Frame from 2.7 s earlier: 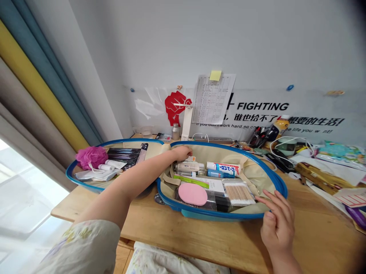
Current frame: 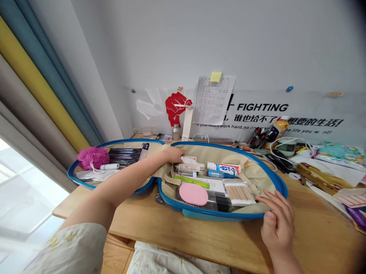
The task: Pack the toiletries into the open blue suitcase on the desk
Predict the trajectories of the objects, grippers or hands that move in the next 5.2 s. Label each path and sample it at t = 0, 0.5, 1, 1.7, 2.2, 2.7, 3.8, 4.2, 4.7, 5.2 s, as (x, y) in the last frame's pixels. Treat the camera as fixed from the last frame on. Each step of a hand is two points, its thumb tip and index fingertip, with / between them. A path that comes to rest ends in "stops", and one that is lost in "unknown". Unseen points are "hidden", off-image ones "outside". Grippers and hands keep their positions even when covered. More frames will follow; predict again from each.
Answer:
small white cylindrical bottle: (110, 167) (110, 167) (109, 167) (177, 148) (190, 158) stops
left hand: (182, 163)/(182, 157) (178, 148)/(180, 150) (119, 160)/(118, 157) (174, 150)/(177, 144) (187, 159)/(187, 155) (188, 152)/(189, 150) (123, 175)/(126, 172) (125, 172)/(125, 171) (122, 172)/(123, 172) (127, 169)/(123, 171)

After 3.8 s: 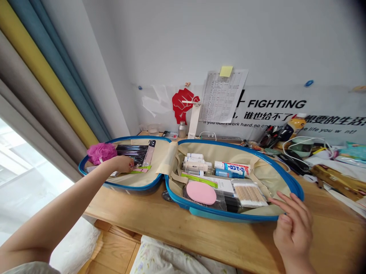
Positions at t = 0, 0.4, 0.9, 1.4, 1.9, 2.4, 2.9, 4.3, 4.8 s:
slim white and orange tube: hidden hidden hidden hidden (146, 151) (162, 144) (178, 149) (181, 159) (181, 157)
left hand: (130, 171)/(133, 168) (132, 168)/(132, 168) (129, 168)/(130, 169) (134, 165)/(131, 167) (147, 153)/(146, 157) (160, 150)/(161, 152) (178, 152)/(180, 151) (186, 159)/(185, 154) (177, 148)/(181, 148)

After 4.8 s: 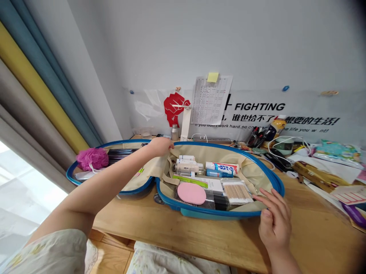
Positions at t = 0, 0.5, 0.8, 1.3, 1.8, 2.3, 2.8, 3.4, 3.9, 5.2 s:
slim green-carded packet: (130, 175) (130, 175) (130, 175) (130, 175) (130, 173) (138, 149) (196, 173) (194, 176) stops
left hand: (169, 150)/(173, 151) (167, 164)/(171, 164) (167, 166)/(171, 167) (140, 155)/(145, 156) (130, 175)/(133, 172) (142, 155)/(139, 154) (191, 172)/(196, 169) (189, 173)/(193, 174) (188, 176)/(194, 176) (190, 183)/(192, 180)

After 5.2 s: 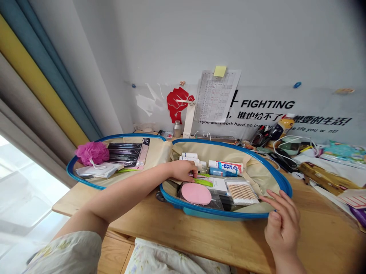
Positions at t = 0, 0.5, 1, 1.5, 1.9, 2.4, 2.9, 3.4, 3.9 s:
slim pink and green packet: (127, 170) (127, 170) (131, 168) (131, 169) (150, 150) (203, 181) stops
left hand: (193, 182)/(194, 178) (194, 165)/(196, 164) (126, 168)/(131, 167) (126, 171)/(130, 169) (147, 158)/(147, 154) (192, 182)/(195, 178) (192, 181)/(192, 178) (190, 182)/(185, 176) (191, 184)/(190, 174)

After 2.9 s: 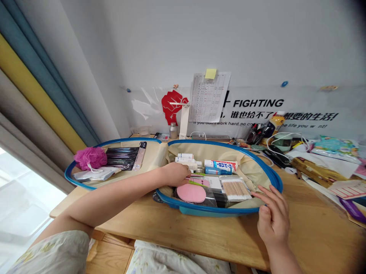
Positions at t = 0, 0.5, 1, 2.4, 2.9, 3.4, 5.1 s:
slim pink and green packet: (197, 181) (196, 180) (196, 180) (190, 181) stops
pink bath loofah: (91, 158) (91, 158) (91, 158) (96, 157) (133, 132) (236, 161) (234, 165)
white soft wipes pack: (97, 174) (97, 174) (97, 174) (97, 174) (97, 174) (97, 174) (100, 155)
left hand: (187, 181)/(188, 178) (185, 182)/(181, 177) (187, 184)/(186, 174) (109, 152)/(104, 149) (129, 134)/(127, 129) (229, 159)/(231, 154) (100, 147)/(98, 157)

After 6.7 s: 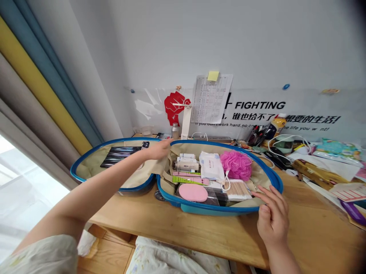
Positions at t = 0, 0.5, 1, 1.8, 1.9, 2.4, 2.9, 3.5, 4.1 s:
black toothbrush multipack: (121, 155) (126, 156) (131, 142) (193, 169) (191, 170) stops
open blue suitcase: (178, 176) (178, 176) (178, 176) (178, 176) (178, 176) (178, 176) (177, 175) (181, 176) (210, 179)
left hand: (170, 149)/(173, 139) (128, 167)/(137, 153) (121, 151)/(124, 143) (179, 169)/(191, 171) (178, 171)/(190, 173) (174, 174)/(189, 170) (118, 194)/(121, 179) (122, 192)/(127, 189) (165, 199)/(171, 196)
right hand: (262, 205)/(251, 193) (263, 205)/(252, 193) (263, 205)/(252, 193) (262, 205)/(251, 193) (262, 205)/(251, 193) (262, 205)/(252, 193) (259, 209)/(252, 193) (271, 210)/(267, 202) (277, 191)/(278, 187)

